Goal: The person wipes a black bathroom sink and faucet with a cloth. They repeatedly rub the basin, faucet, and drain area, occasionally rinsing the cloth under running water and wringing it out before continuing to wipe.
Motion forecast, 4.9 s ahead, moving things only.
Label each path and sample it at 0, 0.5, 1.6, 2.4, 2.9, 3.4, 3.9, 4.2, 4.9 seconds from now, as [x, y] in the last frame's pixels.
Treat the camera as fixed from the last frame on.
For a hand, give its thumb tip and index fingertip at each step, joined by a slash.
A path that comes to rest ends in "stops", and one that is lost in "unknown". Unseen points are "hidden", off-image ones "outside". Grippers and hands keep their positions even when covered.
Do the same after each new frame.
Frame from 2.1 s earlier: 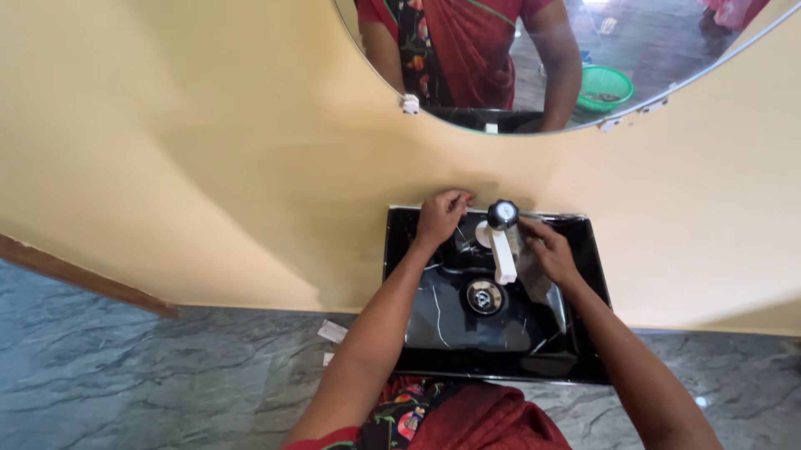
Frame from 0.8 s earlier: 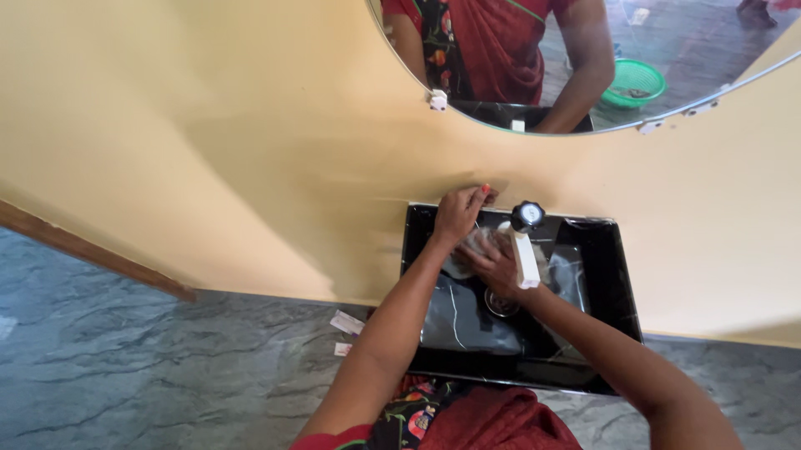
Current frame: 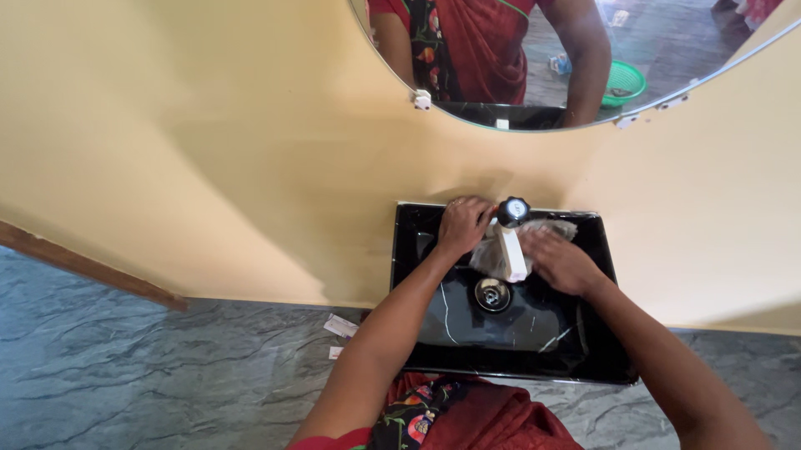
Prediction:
grey cleaning cloth: [523, 245] [551, 224] [548, 264] [548, 248] [562, 250] [538, 334] [454, 281] [503, 295] [420, 244]
left hand: [493, 209]/[490, 207] [495, 215]/[491, 211] [493, 214]/[491, 211] [491, 213]/[492, 207] [492, 214]/[493, 204] [492, 218]/[495, 205] [491, 220]/[494, 209] [482, 212]/[483, 203] [429, 191]/[425, 202]
right hand: [533, 264]/[518, 238] [555, 248]/[572, 216] [547, 301]/[542, 269] [546, 286]/[535, 247] [570, 259]/[562, 234] [547, 359]/[536, 335] [465, 306]/[458, 275] [502, 325]/[517, 290] [411, 271]/[416, 237]

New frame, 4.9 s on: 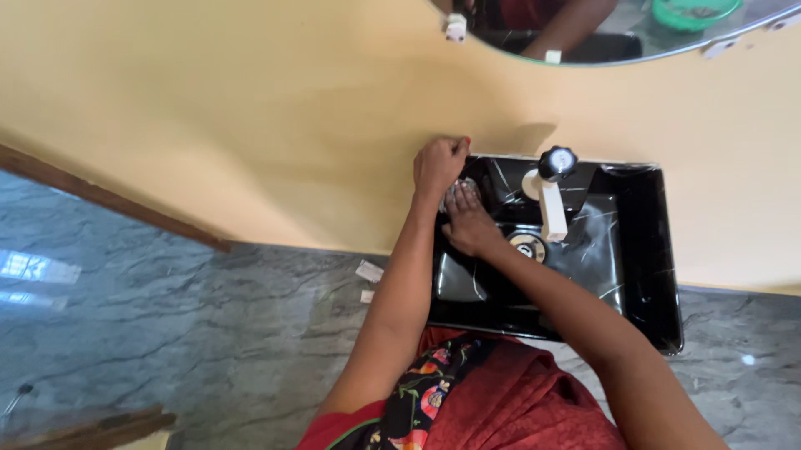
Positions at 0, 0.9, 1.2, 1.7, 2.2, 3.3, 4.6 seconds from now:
grey cleaning cloth: [456, 195] [446, 215] [443, 296] [551, 267] [492, 291] [559, 253] [493, 310]
left hand: [468, 137]/[463, 149] [466, 124]/[460, 138] [470, 125]/[467, 131] [498, 147]/[484, 154] [500, 155]/[488, 153] [502, 160]/[491, 156] [499, 262]/[488, 243]
right hand: [445, 224]/[451, 187] [449, 259]/[436, 212] [454, 314]/[433, 299] [548, 295]/[542, 252] [509, 312]/[487, 287] [547, 287]/[557, 240] [498, 339]/[488, 309]

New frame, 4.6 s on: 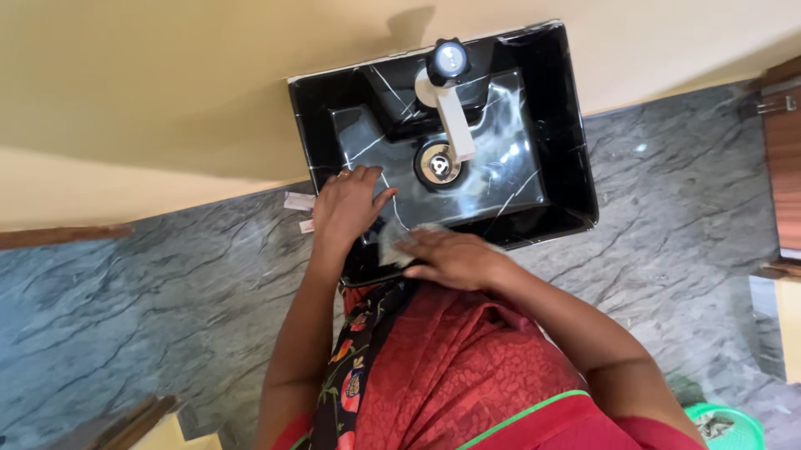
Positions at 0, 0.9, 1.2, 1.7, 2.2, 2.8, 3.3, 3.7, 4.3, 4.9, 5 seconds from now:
grey cleaning cloth: [400, 245] [405, 230] [508, 174] [415, 212] [448, 152] [367, 156] [379, 172] [509, 135] [474, 213] [465, 97] [445, 59]
left hand: [393, 192]/[377, 173] [401, 203]/[387, 172] [404, 229]/[391, 184] [409, 227]/[388, 180] [415, 222]/[391, 170] [416, 204]/[378, 155] [415, 214]/[385, 164] [409, 230]/[389, 182] [406, 231]/[387, 182] [448, 89]/[439, 15] [444, 22]/outside
right hand: [410, 275]/[397, 243] [413, 252]/[402, 226] [505, 196]/[513, 160] [428, 240]/[418, 199] [437, 205]/[443, 155] [377, 197]/[363, 163] [401, 228]/[372, 179] [477, 181]/[485, 128] [489, 226]/[484, 224] [478, 65]/[469, 57] [489, 0]/outside

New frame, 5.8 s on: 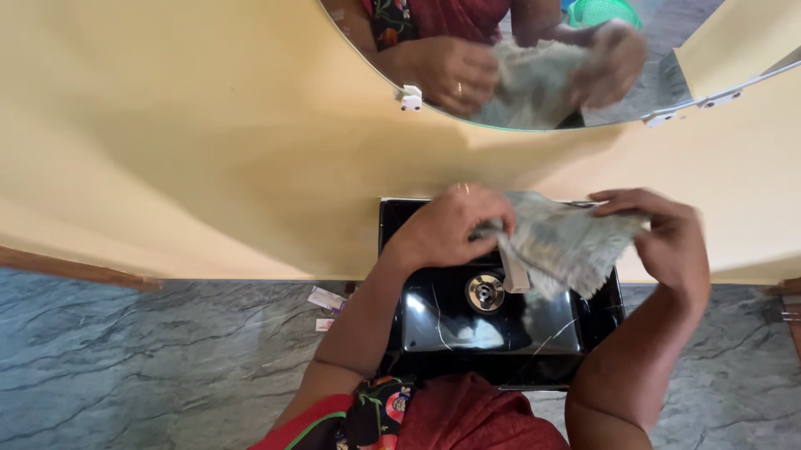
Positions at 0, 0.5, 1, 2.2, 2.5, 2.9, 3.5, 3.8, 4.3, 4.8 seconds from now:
grey cleaning cloth: [563, 243] [515, 202] [505, 218] [506, 210] [500, 223] [502, 213] [495, 210] [505, 226] [524, 226] [521, 223]
left hand: [497, 243]/[507, 230] [513, 209]/[510, 190] [478, 193]/[509, 188] [500, 193]/[513, 177] [479, 183]/[515, 177] [481, 183]/[513, 181] [479, 177]/[513, 178] [485, 184]/[512, 172] [534, 227]/[532, 218] [524, 199]/[527, 194]
right hand: [622, 229]/[599, 211] [492, 234]/[492, 212] [503, 238]/[492, 197] [503, 199]/[496, 180] [497, 239]/[492, 204] [504, 200]/[494, 195] [495, 200]/[493, 190] [530, 238]/[519, 231] [549, 181]/[544, 180] [528, 192]/[524, 186]

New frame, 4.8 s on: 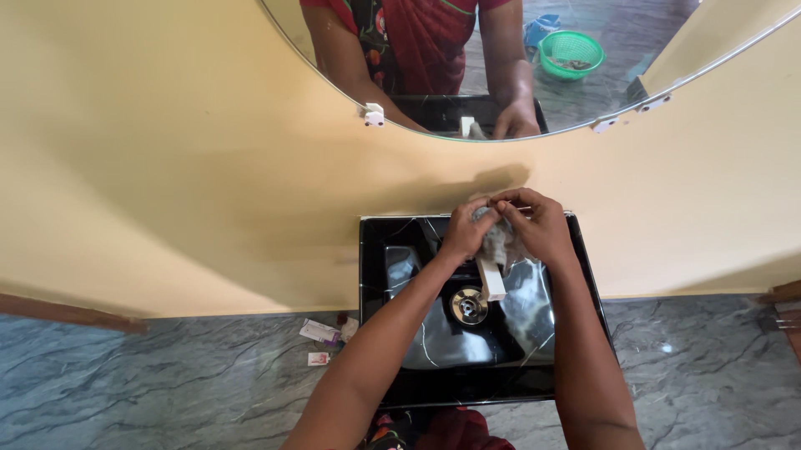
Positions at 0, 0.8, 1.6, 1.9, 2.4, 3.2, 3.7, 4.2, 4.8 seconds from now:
grey cleaning cloth: [498, 235] [498, 239] [480, 233] [480, 229] [468, 234] [487, 284] [463, 271] stops
left hand: [499, 212]/[502, 207] [498, 211]/[500, 207] [494, 253]/[492, 219] [476, 246]/[474, 234] [462, 226]/[453, 226] [469, 215]/[496, 209] [471, 211]/[497, 220] stops
right hand: [501, 205]/[497, 199] [497, 207]/[495, 201] [491, 262]/[463, 217] [463, 244]/[466, 213] [466, 230]/[470, 212] [506, 278]/[495, 263] [492, 264]/[483, 263] [483, 267]/[474, 255] [470, 254]/[495, 246]

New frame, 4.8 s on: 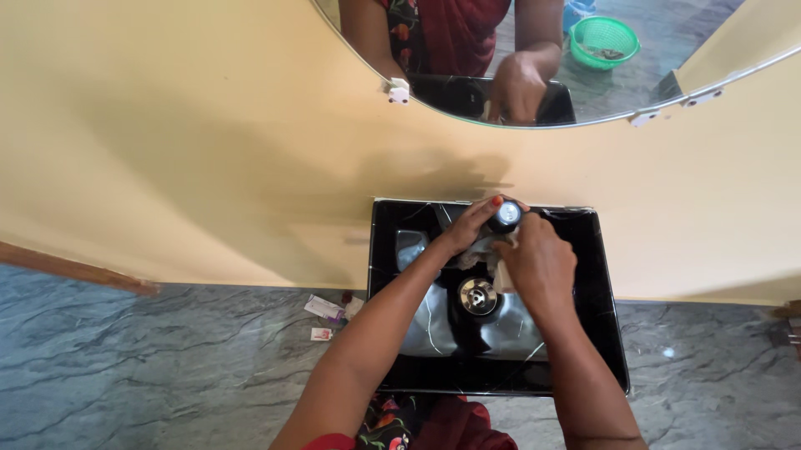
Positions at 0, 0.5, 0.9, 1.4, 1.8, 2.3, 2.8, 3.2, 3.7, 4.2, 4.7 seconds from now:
grey cleaning cloth: [486, 256] [486, 261] [494, 279] [485, 257] [490, 268] [489, 263] [482, 269] [485, 264] [483, 274] [493, 287] [470, 314]
right hand: [495, 244]/[522, 237] [494, 241]/[501, 245] [514, 271]/[508, 276] [505, 236]/[497, 239] [508, 257]/[506, 253] [509, 256]/[499, 256] [503, 255]/[493, 256] [504, 248]/[494, 256] [506, 260]/[492, 265] [498, 310]/[520, 279] [475, 292]/[481, 292]

